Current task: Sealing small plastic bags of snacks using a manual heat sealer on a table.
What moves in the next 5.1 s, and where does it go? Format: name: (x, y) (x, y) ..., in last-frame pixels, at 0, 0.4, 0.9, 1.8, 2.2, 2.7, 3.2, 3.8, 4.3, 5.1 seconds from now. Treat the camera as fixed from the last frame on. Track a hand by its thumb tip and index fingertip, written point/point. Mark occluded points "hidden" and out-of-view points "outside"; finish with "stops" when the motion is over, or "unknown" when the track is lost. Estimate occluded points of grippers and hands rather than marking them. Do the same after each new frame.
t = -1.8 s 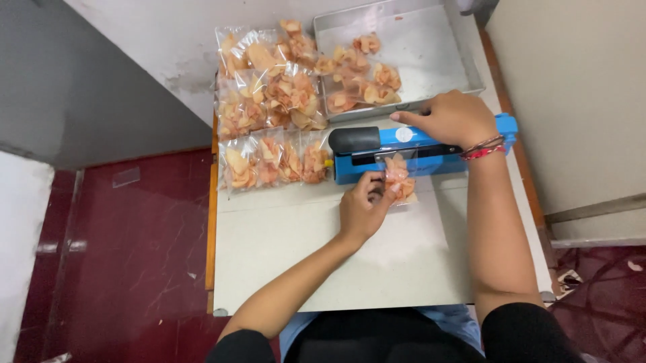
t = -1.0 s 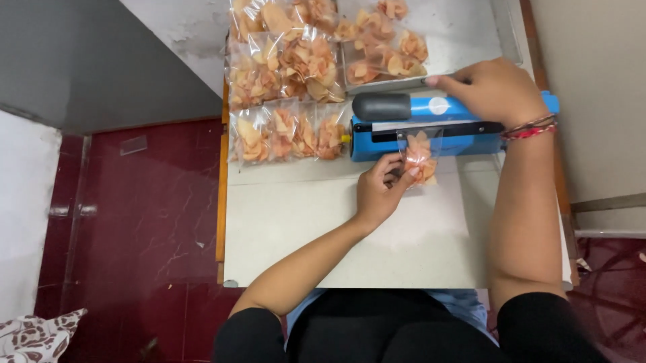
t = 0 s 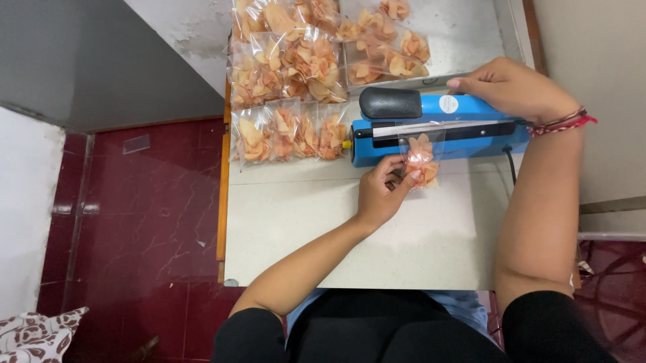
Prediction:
small clear bag of orange chips: (421, 160) (422, 161) (431, 166) (435, 184) (430, 178) (429, 181) (428, 177) (423, 169) (426, 174) (425, 177)
left hand: (418, 175)/(409, 160) (418, 176)/(410, 161) (424, 188)/(417, 169) (427, 202)/(421, 171) (423, 196)/(405, 157) (418, 191)/(408, 156) (417, 186)/(409, 178) (413, 180)/(400, 154) (415, 189)/(389, 147) (416, 186)/(398, 152)
right hand: (449, 81)/(474, 112) (456, 80)/(451, 104) (484, 45)/(479, 55) (441, 160)/(430, 160) (444, 154)/(433, 140) (432, 153)/(416, 146) (453, 152)/(443, 130) (471, 134)/(466, 119) (449, 167)/(452, 164) (429, 175)/(426, 163)

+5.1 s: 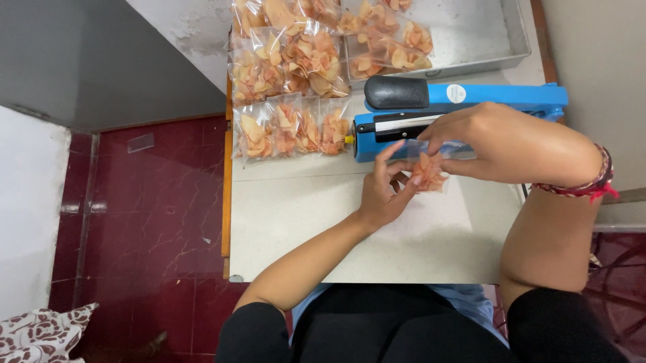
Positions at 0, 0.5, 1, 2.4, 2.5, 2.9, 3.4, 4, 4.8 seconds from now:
small clear bag of orange chips: (429, 168) (428, 169) (428, 172) (422, 163) (421, 161) (420, 155) stops
left hand: (420, 178)/(402, 145) (419, 178)/(405, 146) (418, 182)/(406, 156) (414, 168)/(404, 166) (413, 167)/(403, 166) (412, 159)/(405, 161) stops
right hand: (433, 166)/(430, 155) (434, 158)/(421, 145) (432, 155)/(419, 141) (460, 147)/(446, 128) (467, 144)/(453, 124) (464, 77)/(475, 70) (432, 77)/(436, 97) (434, 86)/(463, 103) (435, 85)/(463, 104)

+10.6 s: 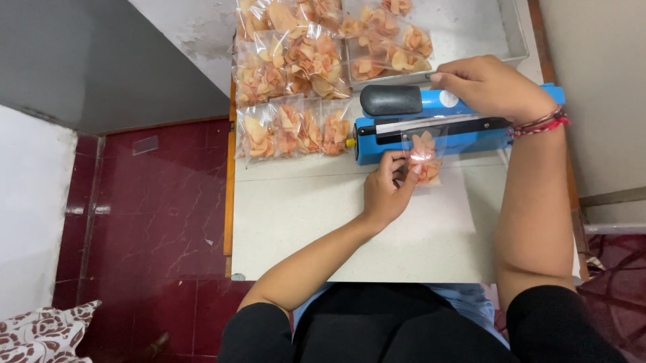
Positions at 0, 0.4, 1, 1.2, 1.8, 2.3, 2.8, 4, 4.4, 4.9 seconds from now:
small clear bag of orange chips: (424, 157) (424, 157) (429, 157) (435, 160) (437, 176) (436, 178) (426, 170) (412, 180) (410, 182) (422, 175)
left hand: (419, 168)/(409, 159) (418, 169)/(408, 159) (424, 174)/(412, 161) (426, 181)/(415, 165) (428, 192)/(418, 172) (428, 193)/(418, 172) (422, 186)/(416, 159) (395, 166)/(406, 161) (394, 166)/(405, 163) (413, 175)/(417, 162)
right hand: (436, 75)/(450, 103) (432, 75)/(475, 96) (438, 70)/(433, 90) (459, 50)/(460, 50) (444, 147)/(432, 144) (441, 153)/(421, 143) (420, 167)/(411, 158) (438, 145)/(432, 152) (440, 152)/(436, 158) (452, 136)/(447, 153)

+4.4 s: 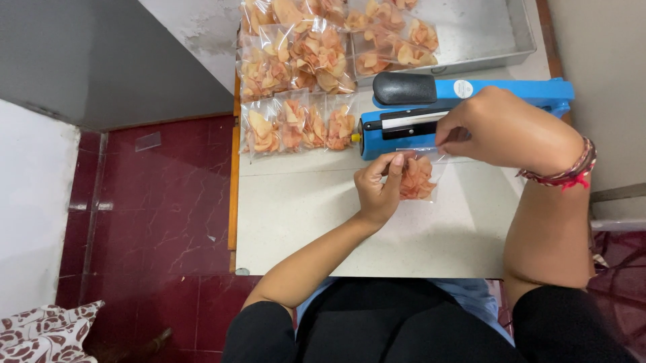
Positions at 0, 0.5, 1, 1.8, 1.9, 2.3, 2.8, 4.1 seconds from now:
small clear bag of orange chips: (416, 175) (428, 169) (428, 161) (435, 154) stops
left hand: (400, 159)/(411, 157) (420, 168)/(423, 156) (415, 156)/(418, 145) (421, 141)/(423, 135) (420, 140)/(423, 133) (419, 138)/(422, 134) (422, 141)/(423, 136) (428, 151)/(423, 141)
right hand: (447, 145)/(442, 152) (459, 129)/(454, 147) (463, 117)/(472, 118) (452, 79)/(443, 101) (453, 79)/(445, 101) (452, 78)/(464, 106) (449, 79)/(462, 104) (462, 81)/(488, 101)

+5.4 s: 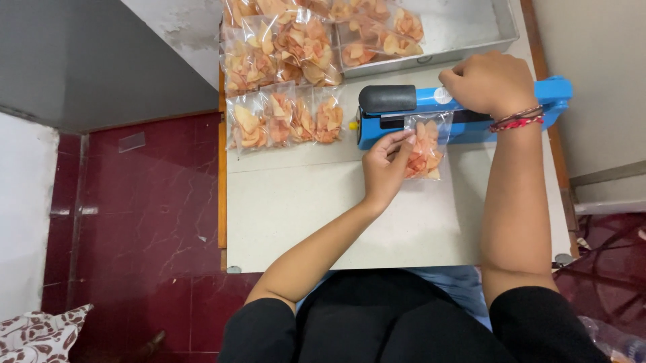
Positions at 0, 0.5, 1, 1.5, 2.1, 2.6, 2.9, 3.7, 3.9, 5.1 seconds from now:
right hand: (453, 76)/(478, 92) (449, 70)/(480, 96) (450, 72)/(479, 94) (453, 76)/(477, 90) (452, 76)/(477, 94) (452, 75)/(478, 97) (452, 76)/(479, 96) (451, 76)/(478, 96) (451, 76)/(477, 97) (462, 44)/(447, 67)

